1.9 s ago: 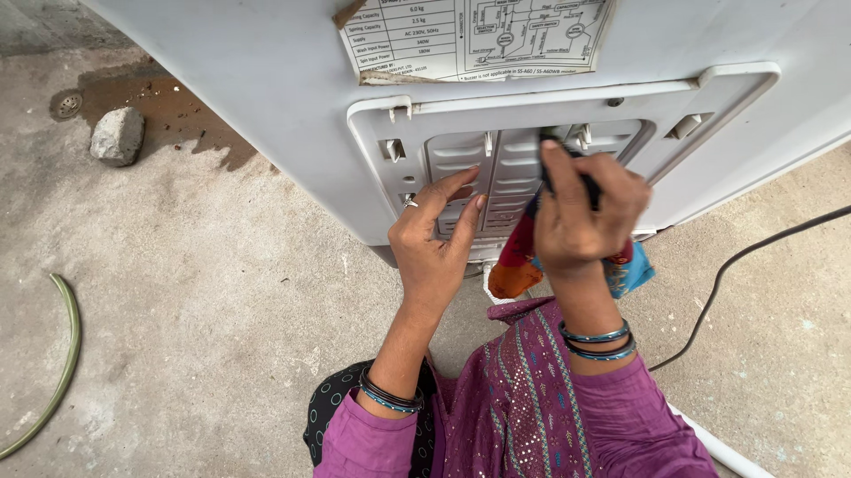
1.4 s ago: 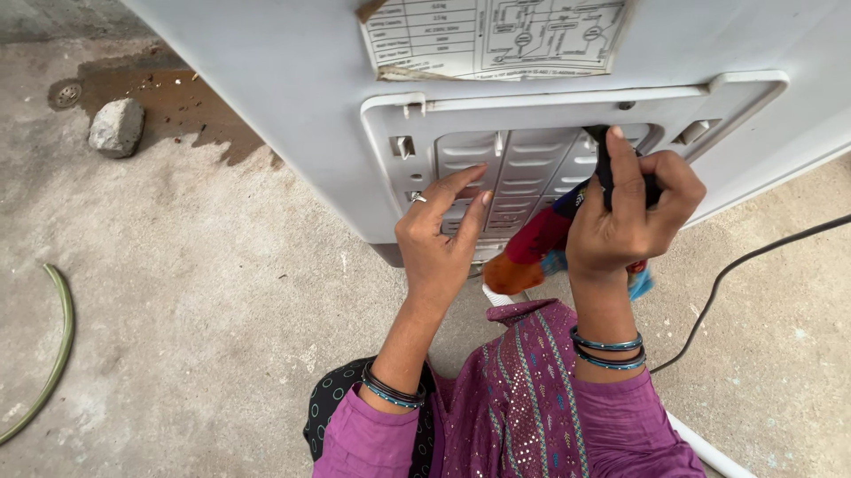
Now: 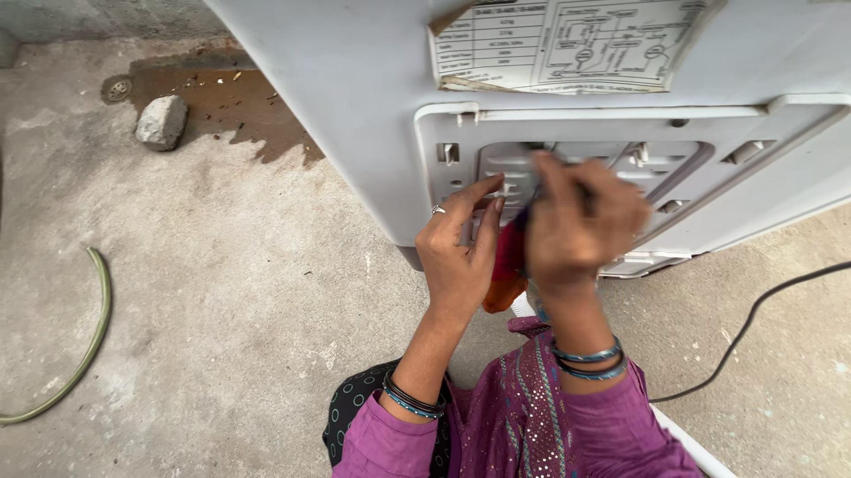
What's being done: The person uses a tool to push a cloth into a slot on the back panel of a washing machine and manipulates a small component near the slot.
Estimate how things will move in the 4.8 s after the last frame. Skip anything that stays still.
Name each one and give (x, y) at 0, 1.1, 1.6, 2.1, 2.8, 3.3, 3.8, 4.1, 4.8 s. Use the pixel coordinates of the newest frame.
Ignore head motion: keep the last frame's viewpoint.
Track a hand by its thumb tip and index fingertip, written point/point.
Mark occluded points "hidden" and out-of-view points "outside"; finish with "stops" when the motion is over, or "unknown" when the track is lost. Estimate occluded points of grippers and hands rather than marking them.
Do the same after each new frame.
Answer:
multicolored cloth with a black pointed tip: (516, 236) (501, 235) (495, 233) (480, 237) (468, 241) (478, 216) (477, 213) (477, 214) (446, 206)
left hand: (495, 201)/(494, 183) (477, 198)/(480, 176) (471, 197)/(474, 175) (455, 194)/(458, 181) (439, 192)/(445, 181) (432, 193)/(436, 182) (429, 194)/(433, 186) (431, 193)/(435, 184) (420, 191)/(423, 177)
right hand: (540, 168)/(546, 155) (512, 177)/(514, 157) (509, 170)/(512, 156) (496, 176)/(484, 163) (478, 182)/(480, 171) (465, 176)/(486, 177) (466, 175)/(482, 178) (466, 179)/(480, 183) (485, 153)/(493, 164)

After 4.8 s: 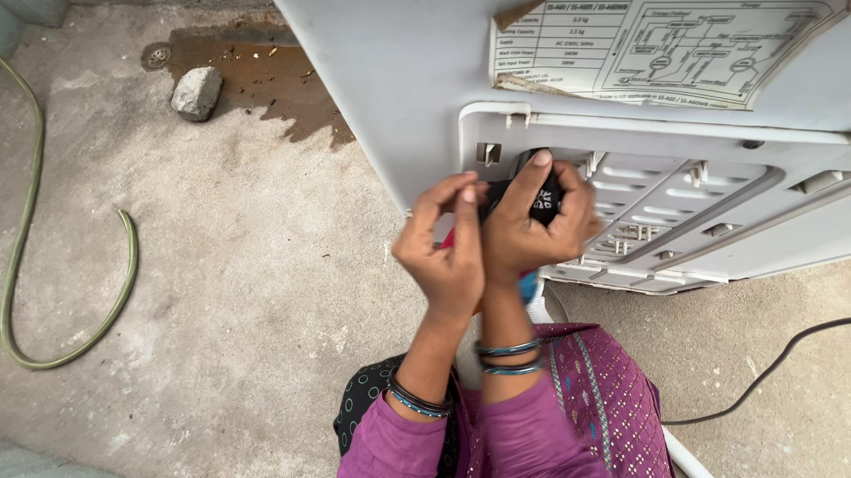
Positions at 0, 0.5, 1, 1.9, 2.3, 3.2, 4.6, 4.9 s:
multicolored cloth with a black pointed tip: (492, 206) (464, 216) (480, 212) (482, 249) (485, 266) (514, 262) (523, 262) (534, 263)
left hand: (467, 188)/(472, 175) (426, 182)/(432, 171) (448, 189)/(456, 182) (470, 205)/(477, 198) (474, 209)/(478, 202) (512, 226)/(505, 225) (517, 215)/(519, 224) (529, 216)/(531, 226)
right hand: (539, 154)/(545, 166) (525, 156)/(529, 167) (557, 157)/(556, 167) (510, 185)/(519, 188) (503, 224)/(512, 223) (525, 222)/(522, 222) (534, 223)/(528, 228) (547, 224)/(540, 228)

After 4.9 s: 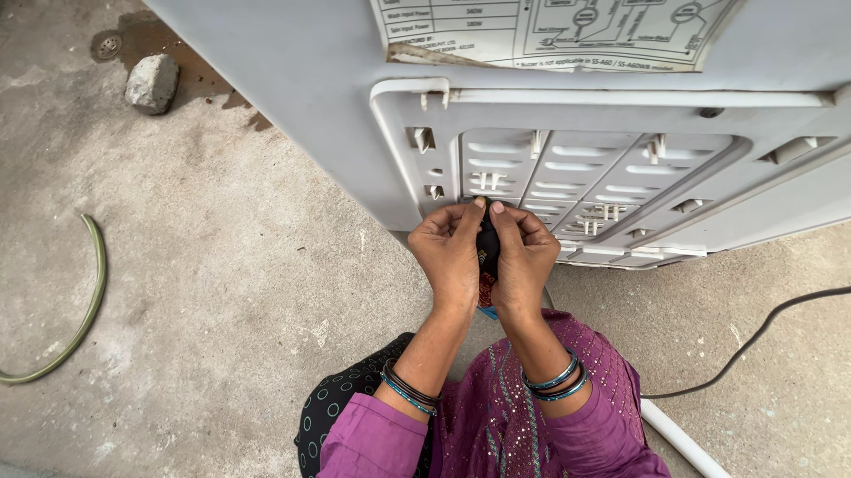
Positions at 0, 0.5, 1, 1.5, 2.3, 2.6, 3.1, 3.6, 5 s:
multicolored cloth with a black pointed tip: (488, 252) (522, 250) (518, 249) (480, 243) (500, 246) (489, 241) (489, 239) (489, 239) (534, 239)
left hand: (479, 201)/(483, 212) (517, 201)/(518, 208) (516, 203)/(519, 206) (468, 197)/(473, 205) (493, 204)/(498, 211) (477, 200)/(484, 209) (478, 204)/(483, 209) (477, 202)/(482, 206) (527, 209)/(530, 208)
right hand: (500, 208)/(494, 213) (538, 210)/(529, 214) (535, 211)/(524, 215) (488, 206)/(482, 209) (511, 212)/(505, 213) (499, 208)/(493, 212) (496, 210)/(493, 211) (498, 208)/(495, 211) (547, 214)/(542, 218)

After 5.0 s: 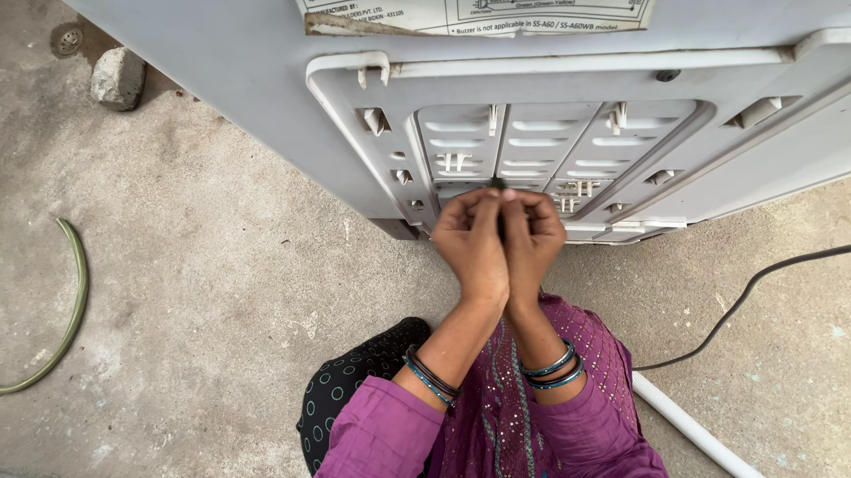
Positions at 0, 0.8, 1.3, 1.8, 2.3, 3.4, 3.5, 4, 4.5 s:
multicolored cloth with a black pointed tip: (501, 223) (530, 230) (514, 224) (535, 243) (568, 253) (586, 256) (588, 257) (554, 316) (539, 319)
left hand: (492, 192)/(495, 191) (536, 199)/(537, 197) (508, 193)/(507, 190) (487, 131)/(480, 107) (450, 173)/(388, 189) (419, 160)/(393, 174) (415, 148)/(403, 153) (386, 150)/(368, 142) (380, 170)/(370, 171)
right hand: (514, 196)/(510, 200) (552, 203)/(546, 206) (534, 200)/(529, 205) (596, 181)/(609, 185) (641, 181)/(672, 179) unknown

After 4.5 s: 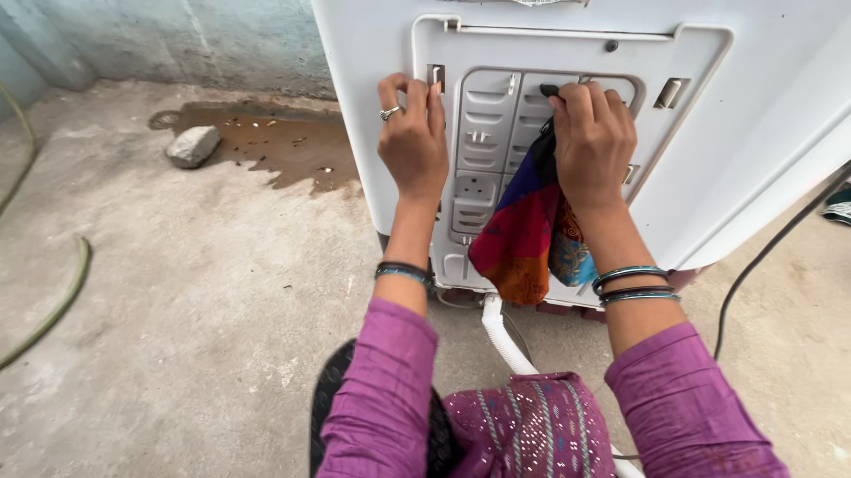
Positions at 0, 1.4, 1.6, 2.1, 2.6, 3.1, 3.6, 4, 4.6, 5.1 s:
multicolored cloth with a black pointed tip: (529, 219) (402, 179) (404, 173) (404, 142) (388, 136) (391, 129) (389, 127) (388, 130) (385, 126) (391, 136)
left hand: (436, 87)/(427, 94) (403, 147)/(401, 123) (418, 162)/(413, 144) (411, 173)/(404, 154) (406, 177)/(406, 156) (405, 177)/(404, 155) (407, 178)/(397, 150) (406, 180)/(397, 153) (410, 184)/(405, 155) (412, 185)/(403, 151)
right hand: (552, 94)/(566, 98) (428, 122)/(439, 123) (435, 117)/(447, 117) (415, 64)/(420, 49) (412, 64)/(417, 48) (412, 54)/(422, 54) (407, 55)/(414, 50) (406, 59)/(414, 58) (402, 52)/(410, 48) (404, 61)/(415, 58)

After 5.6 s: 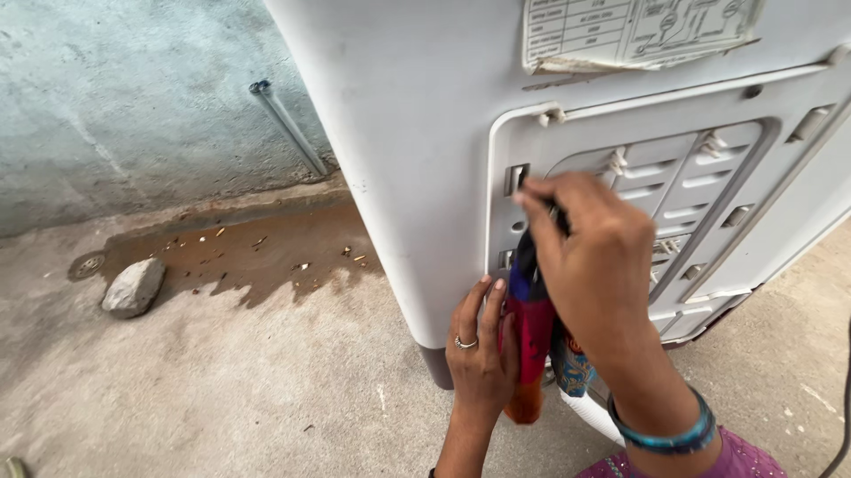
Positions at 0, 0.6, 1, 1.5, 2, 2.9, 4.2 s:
multicolored cloth with a black pointed tip: (531, 297) (542, 308) (530, 303) (527, 297) (527, 299) (531, 329) (536, 332)
right hand: (519, 193)/(532, 186) (545, 222)/(561, 213) (525, 190)/(545, 185) (516, 192)/(532, 186) (523, 195)/(538, 186) (526, 246)/(534, 236) (515, 235)/(527, 230)

